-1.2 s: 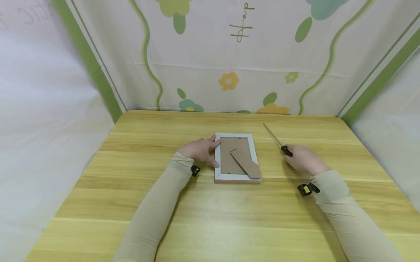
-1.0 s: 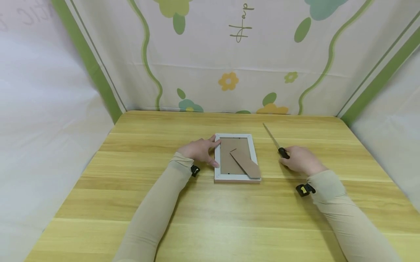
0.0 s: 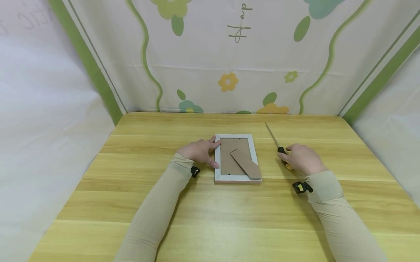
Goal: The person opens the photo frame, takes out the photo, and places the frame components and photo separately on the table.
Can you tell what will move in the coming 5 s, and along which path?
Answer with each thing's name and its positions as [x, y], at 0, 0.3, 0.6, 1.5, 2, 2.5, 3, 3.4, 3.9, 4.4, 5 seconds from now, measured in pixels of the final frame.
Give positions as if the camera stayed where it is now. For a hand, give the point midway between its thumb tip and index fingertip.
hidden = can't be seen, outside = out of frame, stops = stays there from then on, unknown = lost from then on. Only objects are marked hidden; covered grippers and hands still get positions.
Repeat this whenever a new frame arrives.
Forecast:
white photo frame with cardboard backing: [236, 157] [236, 157] [236, 157] [236, 157] [236, 157] [237, 157] [236, 161] [236, 162] [239, 150] [245, 147] [251, 153]
black and yellow screwdriver: [279, 147] [293, 143] stops
right hand: [284, 153] [288, 149] [290, 143] [267, 157] [257, 171] [256, 174] [259, 176] [263, 174] [273, 147] [276, 135] [274, 138]

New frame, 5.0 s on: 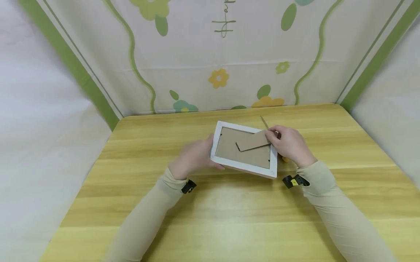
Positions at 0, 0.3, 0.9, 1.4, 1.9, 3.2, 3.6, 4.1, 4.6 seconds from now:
white photo frame with cardboard backing: [245, 148] [241, 152] [235, 156] stops
black and yellow screwdriver: [267, 126] [267, 126] [267, 126] [267, 126] [267, 126] [262, 142] [263, 143] [264, 134] [258, 128]
left hand: [222, 155] [223, 162] [216, 170] [209, 165] [209, 155] unknown
right hand: [267, 132] [258, 134] [248, 139] [251, 138] [276, 135] [278, 144] [281, 145] [285, 136] [287, 126]

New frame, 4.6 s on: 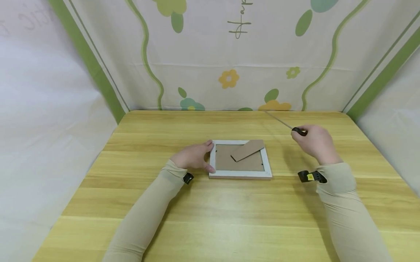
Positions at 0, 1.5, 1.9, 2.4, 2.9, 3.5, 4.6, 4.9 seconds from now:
black and yellow screwdriver: [292, 129] [247, 149] [242, 148] [238, 147] [238, 147] [234, 144] [200, 135] hidden
right hand: [295, 131] [267, 154] [262, 153] [259, 153] [259, 153] [256, 149] [239, 130] unknown

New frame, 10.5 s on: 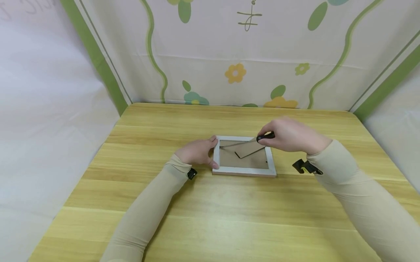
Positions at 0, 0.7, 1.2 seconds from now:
black and yellow screwdriver: [254, 140] [235, 130] hidden
right hand: [260, 142] [244, 126] unknown

